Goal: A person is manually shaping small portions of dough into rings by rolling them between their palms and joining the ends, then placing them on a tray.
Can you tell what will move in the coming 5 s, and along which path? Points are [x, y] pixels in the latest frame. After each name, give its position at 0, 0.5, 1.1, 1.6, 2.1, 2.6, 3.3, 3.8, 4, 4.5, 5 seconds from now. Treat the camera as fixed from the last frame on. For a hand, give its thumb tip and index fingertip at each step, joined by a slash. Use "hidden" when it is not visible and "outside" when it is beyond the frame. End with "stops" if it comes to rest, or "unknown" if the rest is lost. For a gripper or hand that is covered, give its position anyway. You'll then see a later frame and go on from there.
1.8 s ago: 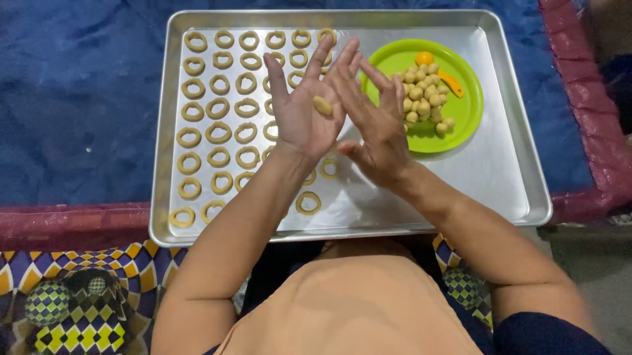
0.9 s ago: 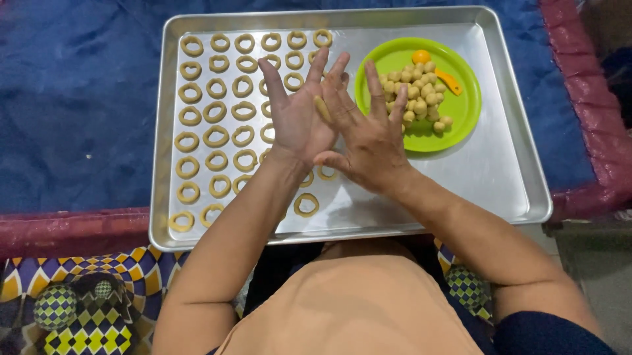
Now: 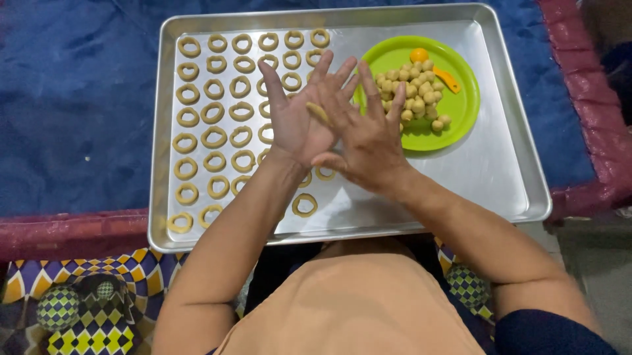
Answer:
small yellow dough piece: [318, 112] [311, 118] hidden hidden [321, 117] [316, 119] [312, 120] [308, 119] [317, 122] [341, 131] [339, 103]
left hand: [260, 69]/[333, 51] [256, 73]/[332, 53] [256, 73]/[329, 53] [257, 72]/[336, 54] [259, 70]/[339, 53] [257, 72]/[340, 54] [260, 73]/[339, 54] [258, 72]/[334, 52] [259, 73]/[333, 51] [295, 74]/[360, 68] [336, 80]/[342, 76]
right hand: [311, 160]/[321, 84] [309, 185]/[306, 106] [309, 188]/[298, 115] [314, 191]/[302, 112] [324, 164]/[312, 89] [316, 181]/[306, 105] [312, 184]/[304, 108] [305, 183]/[301, 106] [303, 199]/[293, 122] [335, 114]/[341, 109] [351, 104]/[348, 93]

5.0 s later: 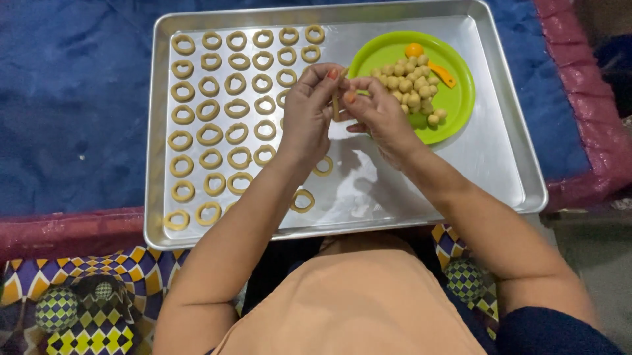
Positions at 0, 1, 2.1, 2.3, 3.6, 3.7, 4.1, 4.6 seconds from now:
small yellow dough piece: [337, 99] [331, 188] [329, 184] [328, 184] [327, 194] stops
small yellow dough piece: [394, 123] [394, 123] [394, 123] [394, 123] [334, 80] [328, 76] [306, 110] [316, 102]
left hand: [333, 76]/[340, 71] [319, 173]/[316, 172] [320, 176]/[318, 176] [320, 180]/[320, 178] [257, 49]/[318, 15] [261, 53]/[331, 24] [253, 58]/[321, 28] [254, 61]/[323, 38]
right hand: [349, 99]/[346, 88] [347, 172]/[356, 174] [338, 175]/[337, 171] [338, 178]/[337, 173] [309, 170]/[305, 98] [318, 136]/[331, 60] [306, 177]/[303, 106] [306, 159]/[312, 85]

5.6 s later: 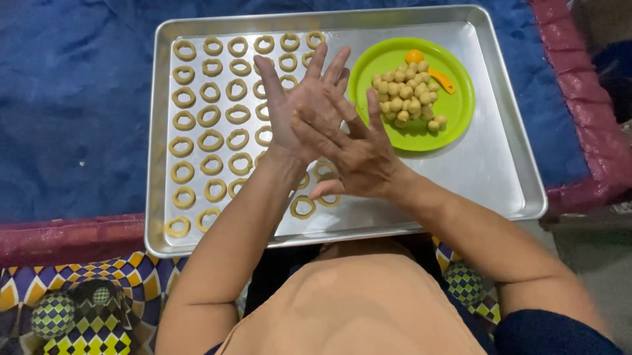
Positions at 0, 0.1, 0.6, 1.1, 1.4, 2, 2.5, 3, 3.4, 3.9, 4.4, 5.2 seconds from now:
small yellow dough piece: [298, 116] [319, 103] [313, 107] [308, 111] [305, 114] [307, 114] [308, 114] [319, 111] [323, 115] [329, 120] [334, 121] [342, 123]
left hand: [257, 67]/[327, 45] [260, 65]/[334, 44] [260, 67]/[332, 44] [255, 62]/[325, 48] [257, 66]/[333, 46] [258, 69]/[334, 52] [258, 70]/[336, 54] [260, 66]/[344, 49] [259, 68]/[333, 51] [266, 67]/[352, 53] [261, 69]/[337, 50] [323, 68]/[374, 81]
right hand: [305, 189]/[295, 113] [317, 152]/[313, 81] [303, 190]/[296, 113] [304, 200]/[292, 123] [303, 179]/[300, 104] [304, 193]/[294, 121] [305, 179]/[304, 99] [315, 174]/[309, 94] [296, 201]/[292, 123] [324, 153]/[324, 75] [296, 196]/[292, 122] [346, 102]/[348, 94]

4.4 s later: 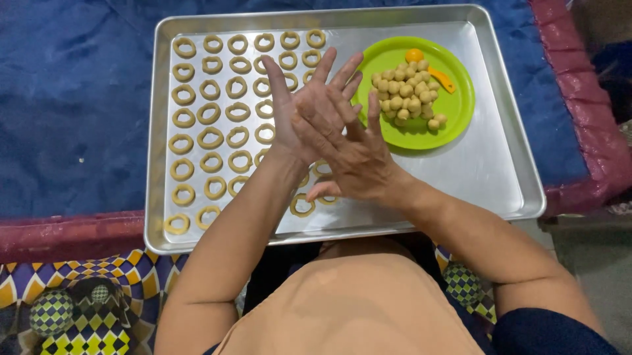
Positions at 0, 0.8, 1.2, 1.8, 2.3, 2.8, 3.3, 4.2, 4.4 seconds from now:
small yellow dough piece: [335, 120] [345, 122] [341, 88] [340, 55] [355, 43] [355, 36] [351, 32] [355, 37] [355, 37]
green plate of dough balls: [412, 94] [412, 94] [412, 94] [412, 94] [412, 94] [412, 94] [412, 94] [427, 111] [440, 111]
left hand: [262, 67]/[338, 48] [324, 66]/[375, 79] [336, 73]/[346, 71] [329, 43]/[327, 31] [337, 40]/[334, 39] [337, 29]/[338, 34] [336, 29]/[336, 28] [334, 9]/[335, 6] [334, 1]/outside
right hand: [296, 194]/[293, 120] [347, 100]/[349, 92] [348, 100]/[340, 85] [365, 69]/[362, 62] [365, 44]/[359, 43] [359, 40]/[366, 30] [357, 38]/[357, 33] [441, 64]/[430, 53] [469, 70]/[448, 55]

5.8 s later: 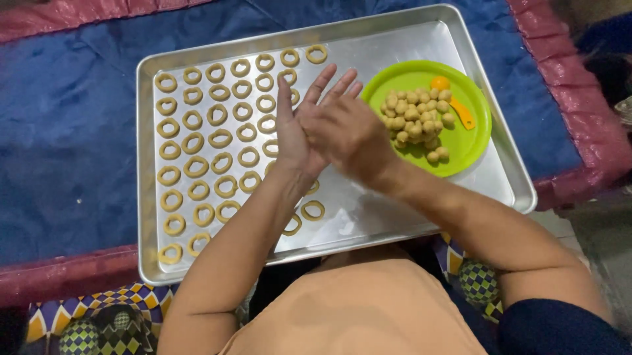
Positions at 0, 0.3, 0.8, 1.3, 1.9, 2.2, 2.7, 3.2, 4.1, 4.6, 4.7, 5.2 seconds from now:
small yellow dough piece: hidden hidden hidden [304, 114] [306, 114] [297, 135] [290, 122] [290, 124] [289, 127] [306, 122] [296, 122] [294, 121]
left hand: [279, 81]/[334, 67] [248, 83]/[305, 57] [237, 89]/[300, 58] [236, 85]/[299, 61] [234, 86]/[302, 60] [236, 88]/[309, 55] [226, 91]/[289, 62] [235, 91]/[299, 60] [238, 92]/[306, 65] stops
right hand: [309, 132]/[304, 124] [289, 207]/[285, 131] [291, 193]/[293, 113] [297, 165]/[299, 93] [295, 166]/[301, 88] [308, 164]/[293, 96] [293, 179]/[283, 114] [290, 188]/[281, 116] [298, 196]/[285, 120] [307, 152]/[300, 85] [299, 186]/[286, 110] [299, 173]/[285, 114]

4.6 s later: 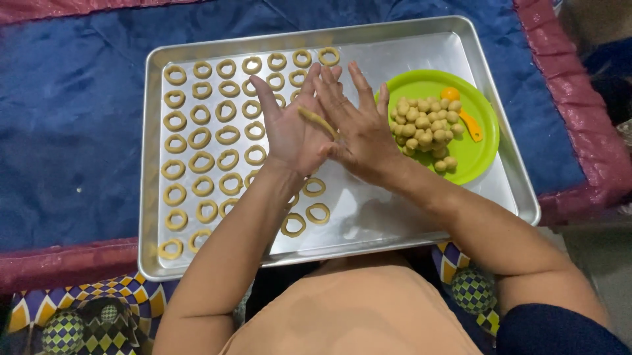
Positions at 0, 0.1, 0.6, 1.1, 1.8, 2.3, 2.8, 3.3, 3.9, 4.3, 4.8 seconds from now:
small yellow dough piece: [318, 120] [308, 120] [306, 119] [321, 114] [342, 107] [327, 74] [333, 89] [327, 86] stops
left hand: [249, 84]/[321, 63] [251, 84]/[324, 63] [252, 85]/[323, 66] [251, 89]/[319, 65] [345, 93]/[354, 96] [324, 47]/[337, 41] [317, 74]/[316, 73] [312, 68]/[314, 73] [314, 67]/[314, 71] [319, 71]/[317, 73] [314, 62]/[313, 64]
right hand: [319, 151]/[315, 84] [308, 185]/[299, 107] [309, 172]/[296, 111] [297, 196]/[291, 116] [352, 90]/[341, 81] [336, 101]/[332, 73] [348, 80]/[341, 82] [334, 79]/[346, 67] [341, 69]/[336, 71] [337, 71]/[334, 69] [356, 58]/[354, 61]

